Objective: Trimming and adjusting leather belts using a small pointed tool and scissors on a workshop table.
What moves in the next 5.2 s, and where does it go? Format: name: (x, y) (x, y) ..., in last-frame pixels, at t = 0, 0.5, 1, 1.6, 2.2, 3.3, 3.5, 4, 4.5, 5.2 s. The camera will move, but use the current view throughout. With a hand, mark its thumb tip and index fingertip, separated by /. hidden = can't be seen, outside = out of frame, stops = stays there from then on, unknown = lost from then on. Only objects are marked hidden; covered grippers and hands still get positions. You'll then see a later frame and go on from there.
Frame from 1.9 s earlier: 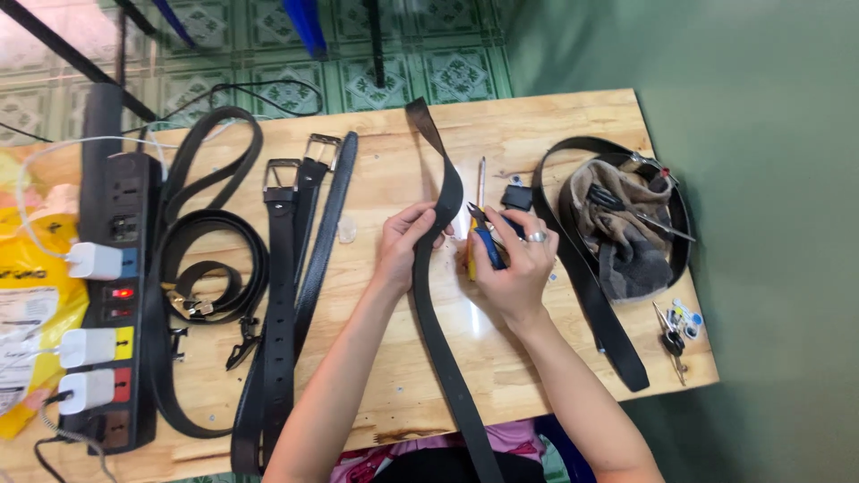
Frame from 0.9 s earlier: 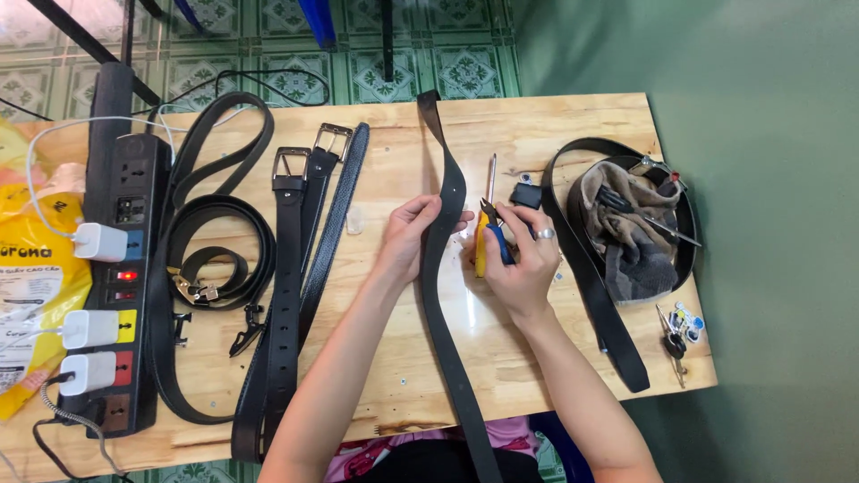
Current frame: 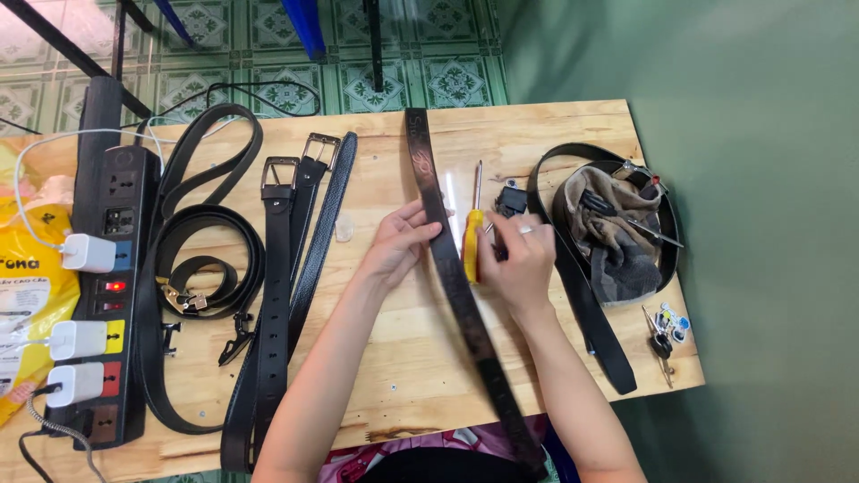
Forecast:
black leather belt strap with printed lettering: (455, 282) (455, 282) (421, 279) (410, 285) (410, 288) (401, 288) (401, 289) (401, 287) (412, 294) (406, 281)
yellow and red screwdriver: (474, 225) (476, 223) (466, 220) (442, 240) (451, 234) (444, 233) (446, 233) (445, 229) (453, 220) (438, 212)
left hand: (442, 226)/(439, 198) (442, 226)/(421, 172) (404, 194)/(406, 174) (397, 193)/(398, 165) (389, 193)/(402, 173) (387, 199)/(404, 174) (389, 200)/(406, 175) (395, 201)/(414, 177) (421, 218)/(451, 196) (413, 216)/(397, 178)
right hand: (476, 227)/(487, 214) (466, 250)/(471, 218) (464, 263)/(461, 234) (453, 275)/(439, 244) (470, 263)/(452, 236) (446, 265)/(438, 237) (447, 257)/(434, 248) (450, 257)/(439, 231) (455, 247)/(446, 223) (445, 246)/(461, 208)

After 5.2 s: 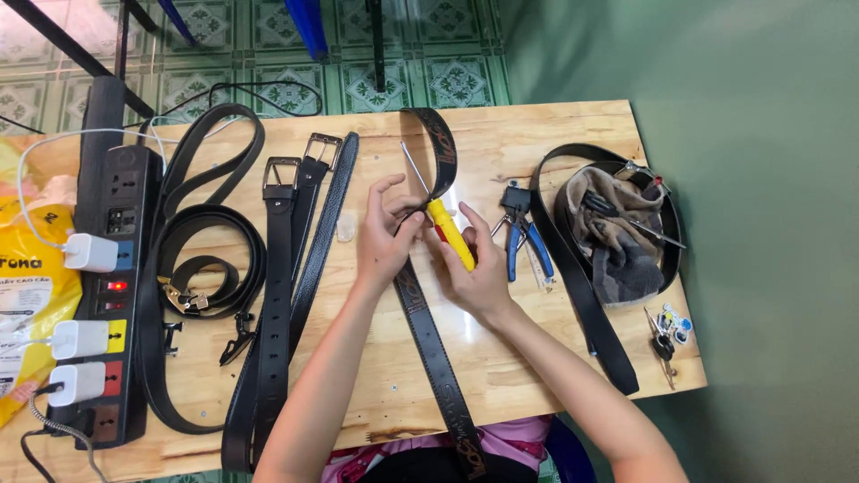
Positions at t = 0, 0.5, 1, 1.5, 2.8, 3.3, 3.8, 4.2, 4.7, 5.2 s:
black leather belt strap with printed lettering: (407, 282) (382, 283) stops
yellow and red screwdriver: (439, 212) (436, 218) (442, 227) (426, 228) (434, 228) (437, 228) (441, 226) stops
left hand: (414, 216)/(398, 178) (431, 231)/(431, 199) (441, 246)/(437, 204) (438, 221)/(444, 206) (414, 205)/(426, 192) (412, 204)/(424, 189) (409, 204)/(421, 189) (408, 206)/(419, 189) (406, 203)/(419, 188) (404, 200)/(416, 187)
right hand: (445, 247)/(462, 208) (447, 245)/(445, 215) (445, 243)/(445, 216) (437, 248)/(434, 224) (450, 254)/(444, 227) (460, 258)/(457, 229) (473, 249)/(462, 224) (480, 237)/(466, 250) (477, 256)/(475, 237) (483, 260)/(483, 235)

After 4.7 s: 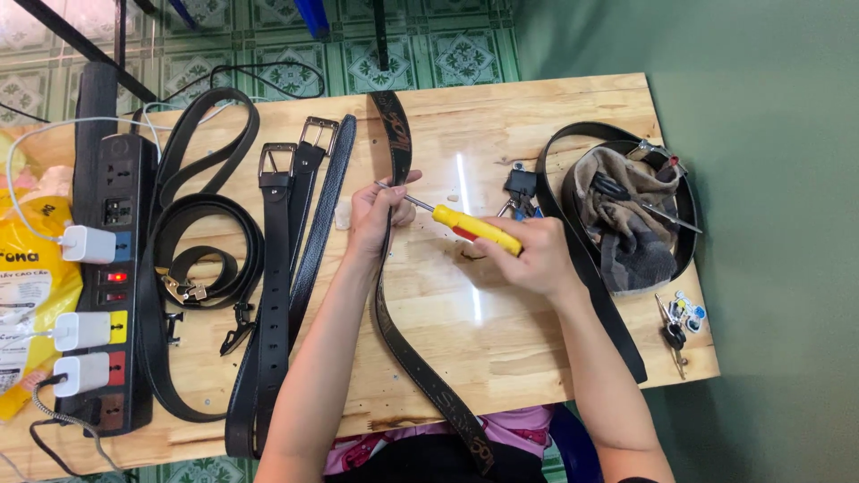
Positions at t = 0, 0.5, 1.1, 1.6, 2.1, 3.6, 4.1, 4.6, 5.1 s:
black leather belt strap with printed lettering: (381, 271) (381, 268) (377, 273) (377, 273) (375, 275) (405, 268) (402, 272) (395, 261) (415, 256)
blue-handled cutting pliers: (525, 211) (525, 211) (525, 211) (525, 211) (525, 211) (525, 211) (525, 211) (512, 227) (518, 215)
yellow and red screwdriver: (450, 217) (447, 218) (455, 252) (472, 257) (484, 269) (466, 214) stops
left hand: (405, 189)/(418, 173) (403, 186)/(415, 172) (416, 197)/(426, 183) (426, 202)/(434, 189) (390, 180)/(396, 192) (384, 174)/(431, 165) (386, 180)/(428, 174) (419, 187)/(400, 175) (436, 202)/(412, 168)
right hand: (477, 244)/(476, 225) (484, 249)/(484, 222) (460, 298)/(462, 276) (502, 277)/(501, 310) (502, 312)/(510, 287) (531, 194)/(529, 206) (522, 198)/(528, 220) (503, 207)/(529, 225) (512, 219)/(530, 219)

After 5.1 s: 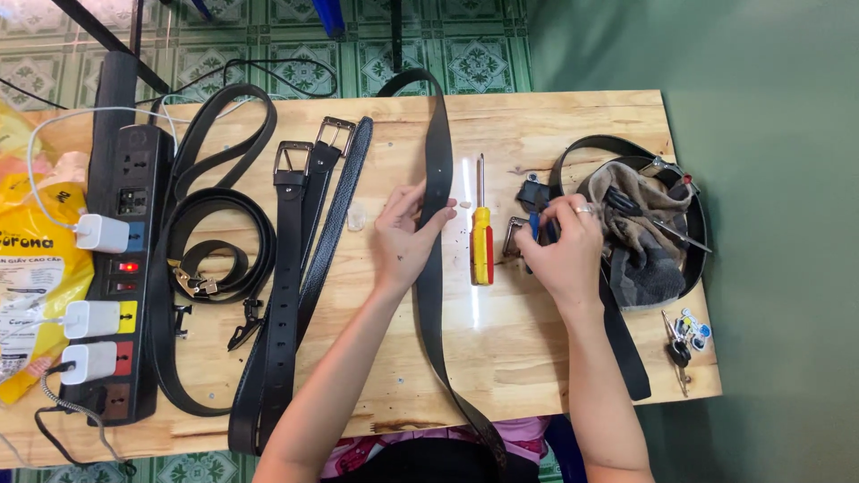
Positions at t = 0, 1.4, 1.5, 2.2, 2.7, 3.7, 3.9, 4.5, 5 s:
black leather belt strap with printed lettering: (429, 262) (420, 239) (418, 244) (412, 253) (421, 260) (431, 262) (436, 258) stops
blue-handled cutting pliers: (538, 227) (484, 213) (481, 213) (476, 233) (470, 240) (468, 227) (468, 228) (465, 225) (460, 226)
left hand: (453, 209)/(432, 174) (444, 204)/(433, 199) (444, 205)/(432, 198) (432, 202)/(421, 193) (436, 203)/(423, 193) (441, 195)/(445, 190) (438, 192)/(442, 189) (443, 200)/(443, 193) (442, 199)/(444, 194)
right hand: (528, 229)/(546, 230) (484, 226)/(491, 213) (484, 226)/(491, 215) (477, 243)/(489, 220) (476, 245)/(484, 223) (458, 223)/(472, 214) (457, 222)/(471, 216) (458, 221)/(471, 216) (453, 223)/(476, 224)

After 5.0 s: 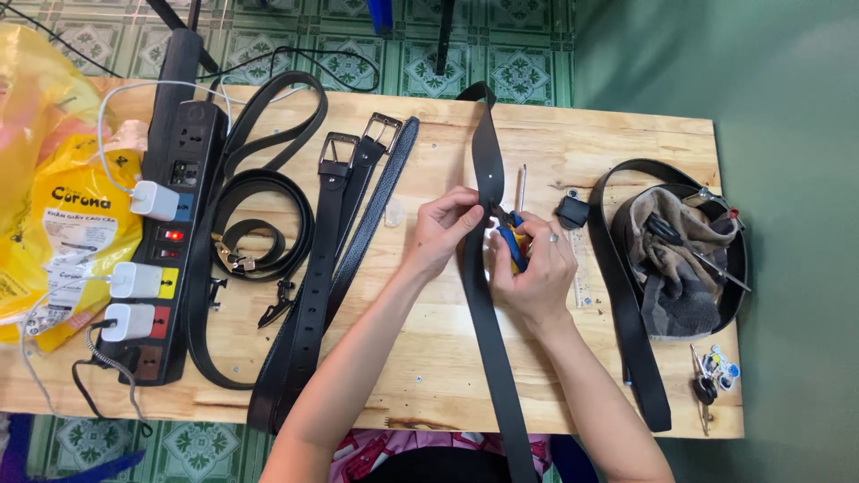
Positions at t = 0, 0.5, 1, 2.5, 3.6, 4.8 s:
left hand: (486, 207)/(488, 202) (486, 207)/(487, 201) (484, 205)/(485, 202) (489, 209)/(488, 207) (491, 209)/(489, 211) (499, 225)/(492, 207)
right hand: (497, 233)/(519, 236) (499, 235)/(519, 233) (503, 230)/(525, 228) (506, 232)/(527, 220) (497, 232)/(521, 215) (496, 237)/(509, 210)

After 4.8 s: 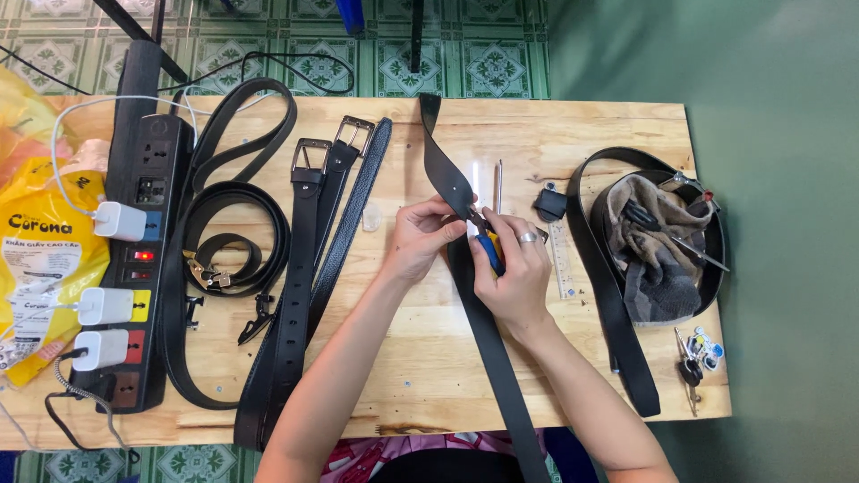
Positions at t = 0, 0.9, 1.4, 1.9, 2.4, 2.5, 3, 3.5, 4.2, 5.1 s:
black leather belt strap with printed lettering: (464, 268) (465, 271) (464, 270) (463, 270) (464, 271) (464, 271) (462, 271) (459, 269) (445, 267) (450, 269)
blue-handled cutting pliers: (487, 241) (488, 243) (487, 245) (487, 246) (488, 247) (489, 245) (513, 238) (495, 237) stops
left hand: (475, 225)/(467, 206) (474, 231)/(465, 211) (472, 229)/(463, 212) (467, 233)/(459, 216) (469, 232)/(461, 214) (469, 230)/(460, 213) (454, 204)/(454, 191) (468, 220)/(465, 206) (461, 221)/(466, 215) (462, 217)/(464, 211)
right hand: (472, 237)/(483, 209) (476, 240)/(480, 211) (474, 239)/(479, 213) (475, 240)/(478, 214) (475, 238)/(476, 217) (476, 237)/(476, 216) (502, 233)/(507, 208) (474, 235)/(485, 208) stops

